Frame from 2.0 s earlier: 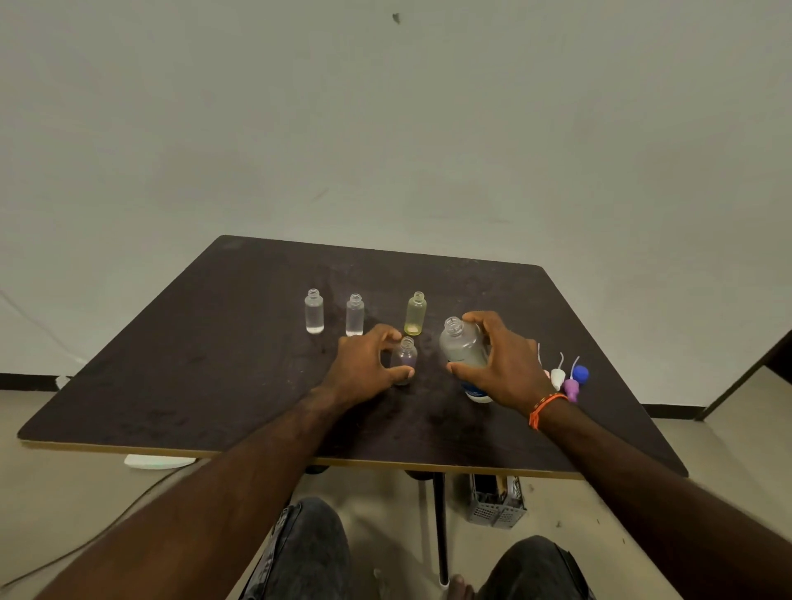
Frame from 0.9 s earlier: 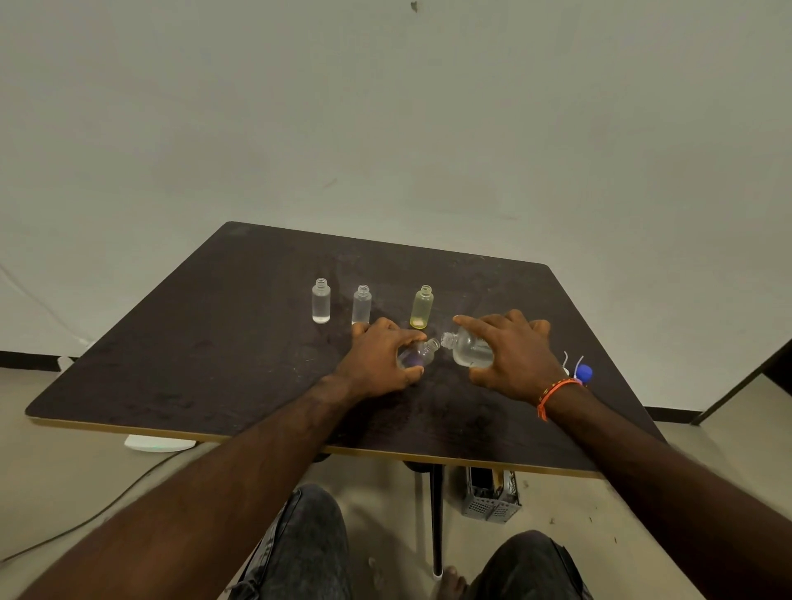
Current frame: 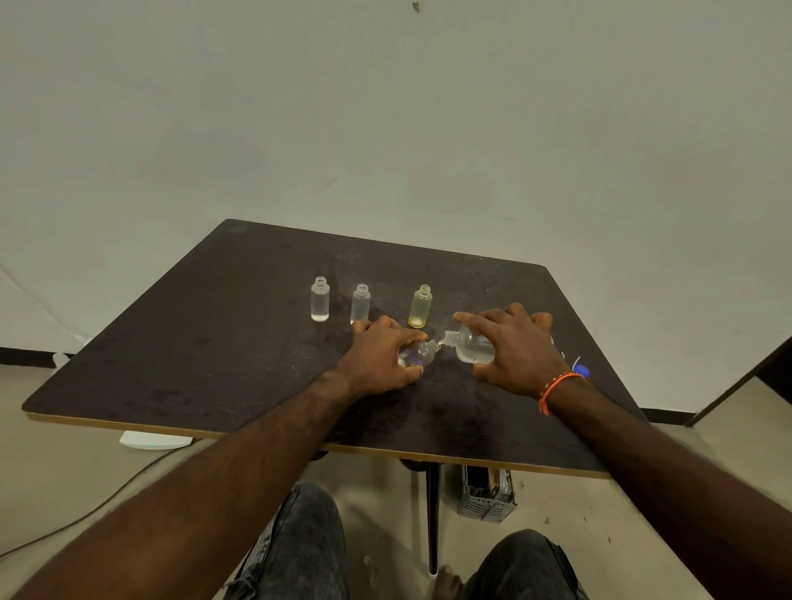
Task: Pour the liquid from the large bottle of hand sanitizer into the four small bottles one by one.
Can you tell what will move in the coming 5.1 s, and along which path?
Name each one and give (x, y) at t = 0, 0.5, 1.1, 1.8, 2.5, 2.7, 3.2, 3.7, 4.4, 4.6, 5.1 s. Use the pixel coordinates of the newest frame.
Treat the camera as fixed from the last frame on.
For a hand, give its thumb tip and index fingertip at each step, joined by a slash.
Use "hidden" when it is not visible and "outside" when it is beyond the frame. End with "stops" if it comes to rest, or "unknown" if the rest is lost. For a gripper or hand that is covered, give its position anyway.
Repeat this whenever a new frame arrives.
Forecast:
small bottle with purple label: (418, 354) (417, 354) (420, 355) (415, 350) (402, 317) (404, 310) (403, 305) hidden hidden hidden (394, 308)
small yellowish bottle: (421, 306) (421, 306) (421, 306) (421, 306) (421, 306) (421, 306) (421, 306) (421, 306) (430, 304) (420, 318) (403, 351)
left hand: (423, 365)/(425, 329) (422, 366)/(424, 329) (425, 366)/(427, 329) (424, 357)/(416, 327) (406, 324)/(390, 298) (406, 319)/(390, 291) (406, 316)/(390, 286) (425, 301)/(403, 289) (436, 310)/(425, 295) (427, 325)/(419, 313) (414, 356)/(407, 335)
right hand: (471, 363)/(461, 307) (473, 362)/(460, 307) (473, 363)/(462, 308) (453, 351)/(469, 307) (450, 350)/(468, 306) (453, 348)/(473, 307) (455, 347)/(475, 306) (469, 349)/(493, 313) (466, 348)/(487, 310) (466, 350)/(492, 312) (453, 365)/(460, 317)

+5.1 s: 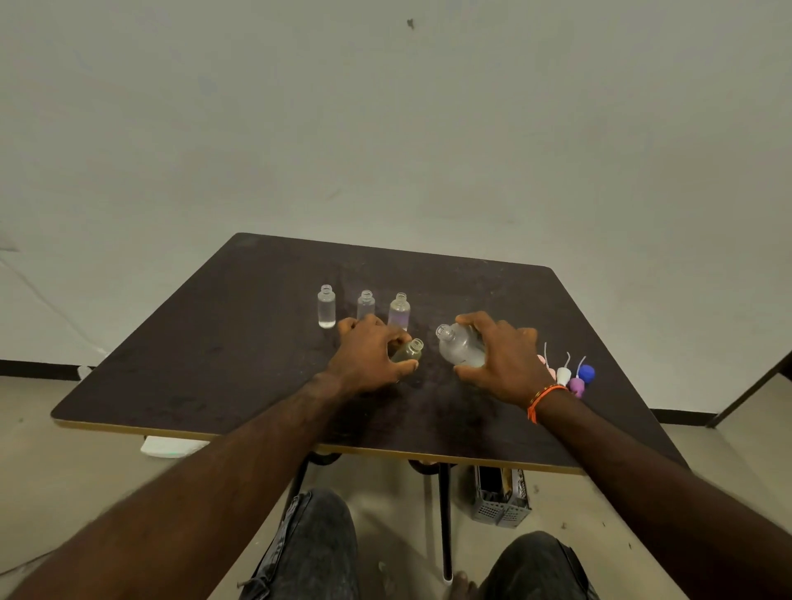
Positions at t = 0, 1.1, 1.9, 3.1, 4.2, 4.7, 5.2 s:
large clear bottle with blue label: (467, 348) (468, 348) (470, 345) (475, 345) (462, 351) (468, 349) (516, 317)
left hand: (418, 359)/(410, 339) (422, 360)/(420, 335) (423, 359)/(423, 333) (427, 358)/(426, 334) (418, 357)/(410, 324) (471, 350)/(458, 316) (515, 318)/(508, 299)
right hand: (455, 366)/(461, 320) (463, 363)/(451, 312) (466, 363)/(452, 310) (469, 362)/(457, 310) (451, 352)/(471, 312) (468, 355)/(485, 319) (515, 320)/(531, 293)

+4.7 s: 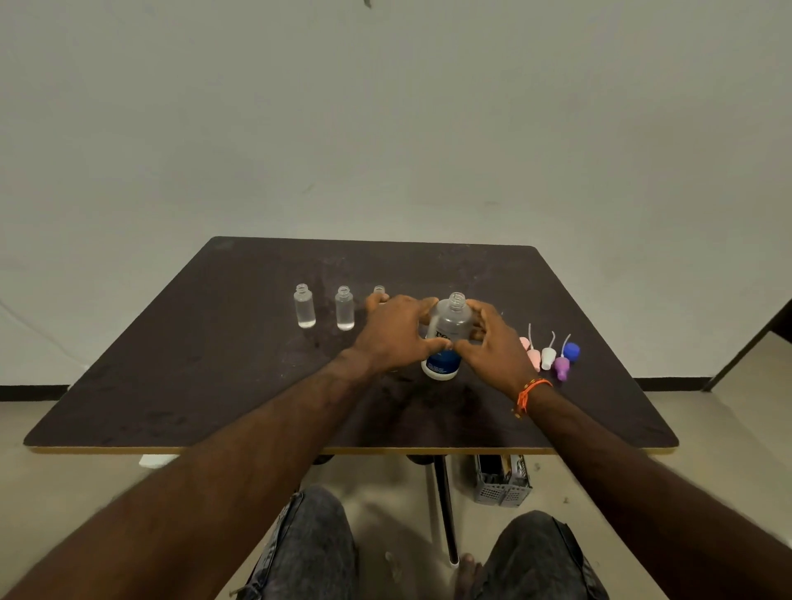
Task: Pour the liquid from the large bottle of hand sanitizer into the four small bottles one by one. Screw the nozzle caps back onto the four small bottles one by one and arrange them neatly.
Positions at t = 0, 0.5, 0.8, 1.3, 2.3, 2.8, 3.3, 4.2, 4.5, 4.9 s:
large clear bottle with blue label: (448, 338) (496, 301) stops
pink bottle cap: (525, 344) (525, 344) (525, 344) (525, 344) (525, 344) (521, 345) (507, 334) (382, 323) stops
left hand: (450, 339)/(436, 305) (495, 302)/(487, 284) (499, 303)/(491, 281) (440, 309)/(425, 276) (389, 354)/(382, 340) (388, 354)/(381, 339) (389, 353)/(382, 337) (388, 356)/(378, 339) (388, 359)/(382, 340) (386, 360)/(385, 340)
right hand: (448, 344)/(463, 306) (495, 304)/(510, 275) (500, 304)/(517, 279) (503, 328)/(511, 305) (444, 342)/(440, 337) (519, 345)/(528, 333) (506, 332)/(507, 330) (373, 327)/(386, 318) (378, 327)/(378, 300) (365, 340)/(380, 302)

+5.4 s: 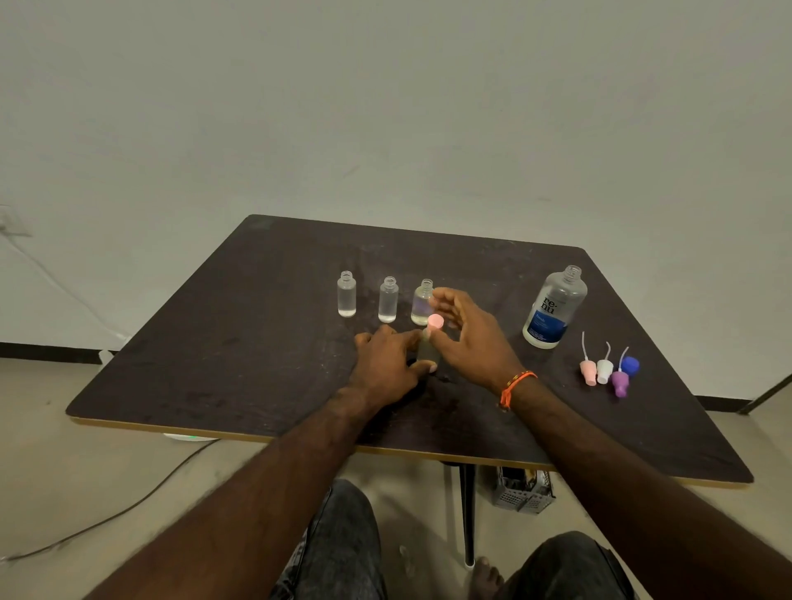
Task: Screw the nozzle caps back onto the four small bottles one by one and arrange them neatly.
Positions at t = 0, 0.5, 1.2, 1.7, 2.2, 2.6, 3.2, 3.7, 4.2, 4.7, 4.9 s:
small yellowish bottle: (428, 349) (429, 350) (428, 350) (320, 326) (296, 303) stops
small clear bottle: (346, 294) (346, 294) (346, 294) (346, 294) (346, 294) (346, 294) (346, 294) (351, 298) (413, 344) (472, 356) (472, 354)
pink bottle cap: (434, 323) (434, 323) (434, 323) (318, 304) (293, 280) stops
left hand: (434, 360)/(428, 339) (433, 361)/(428, 343) (430, 362)/(424, 346) (323, 338)/(320, 324) (299, 315)/(297, 305) (285, 329)/(274, 308) (360, 317)/(331, 287) (362, 304)/(343, 297) (426, 358)/(414, 335) (479, 363)/(467, 339) (478, 363)/(471, 342)
right hand: (426, 333)/(433, 299) (431, 330)/(431, 302) (423, 336)/(435, 316) (336, 345)/(319, 328) (311, 323)/(295, 314) (339, 336)/(336, 317) (388, 333)/(381, 317) (400, 331)/(391, 319) (437, 359)/(422, 330) (545, 354)/(547, 338) (584, 362)/(597, 351)

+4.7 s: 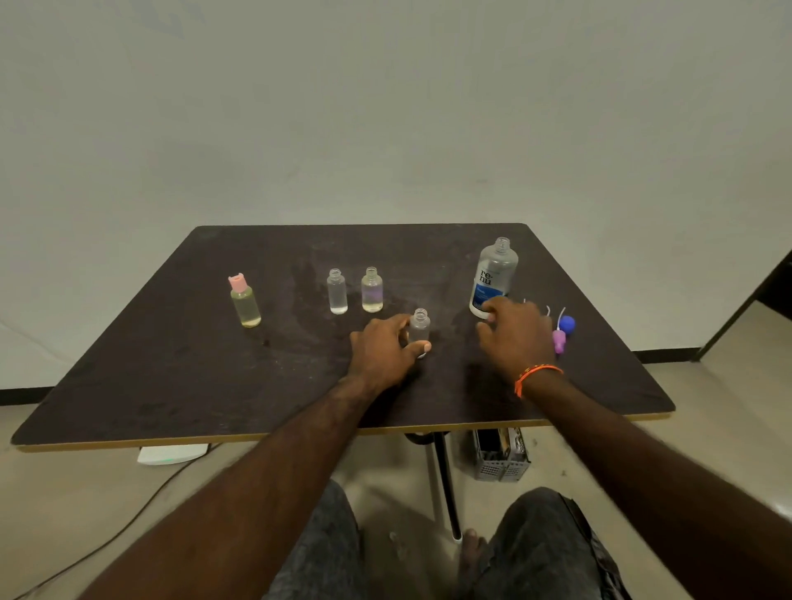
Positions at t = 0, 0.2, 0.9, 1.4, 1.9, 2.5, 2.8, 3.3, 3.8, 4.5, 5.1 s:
small clear bottle: (420, 333) (419, 331) (419, 332) (419, 332) (420, 332) (418, 336) (419, 334) (418, 335) (417, 336) (417, 339) (400, 339)
pink spray nozzle: (527, 332) (527, 332) (533, 299) (465, 281) (436, 288) (420, 307) (420, 304) (421, 306) (420, 309) (421, 308) (401, 313)
left hand: (426, 338)/(414, 318) (425, 338)/(418, 321) (425, 339)/(418, 329) (426, 342)/(421, 322) (427, 342)/(422, 328) (425, 341)/(420, 325) (427, 342)/(415, 333) (426, 341)/(414, 331) (424, 343)/(416, 335) (421, 344)/(412, 344) (403, 348)/(393, 336)
right hand: (485, 322)/(487, 307) (523, 325)/(535, 313) (531, 298)/(537, 292) (453, 288)/(453, 282) (417, 302)/(424, 297) (401, 325)/(423, 307) (406, 315)/(424, 280) (403, 314)/(425, 276) (410, 314)/(419, 280) (403, 315)/(418, 278) (393, 321)/(398, 313)

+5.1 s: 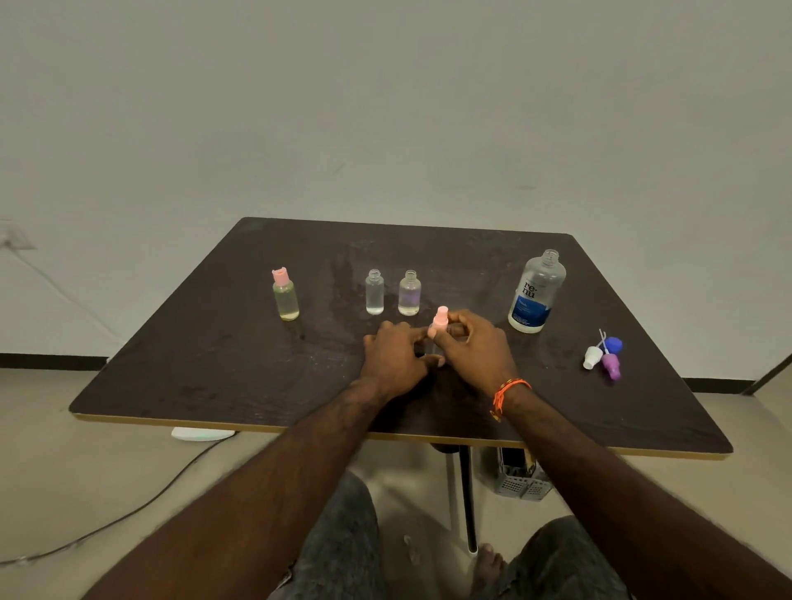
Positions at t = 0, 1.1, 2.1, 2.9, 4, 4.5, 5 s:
small clear bottle: (434, 346) (307, 292) stops
small clear bottle: (375, 292) (375, 292) (373, 291) (463, 342) stops
pink spray nozzle: (439, 320) (305, 271) stops
white spray nozzle: (593, 356) (593, 356) (593, 356) (593, 356) hidden hidden (552, 338)
left hand: (437, 356)/(427, 342) (324, 327)/(320, 312) (370, 304)/(373, 285) (463, 355)/(460, 324) (473, 353)/(463, 346) (474, 353)/(466, 340) (474, 353)/(464, 339)
right hand: (430, 328)/(436, 320) (316, 292)/(315, 272) (381, 322)/(376, 293) (477, 348)/(474, 335) (570, 367)/(570, 348) (563, 363)/(561, 346) (555, 339)/(548, 324)

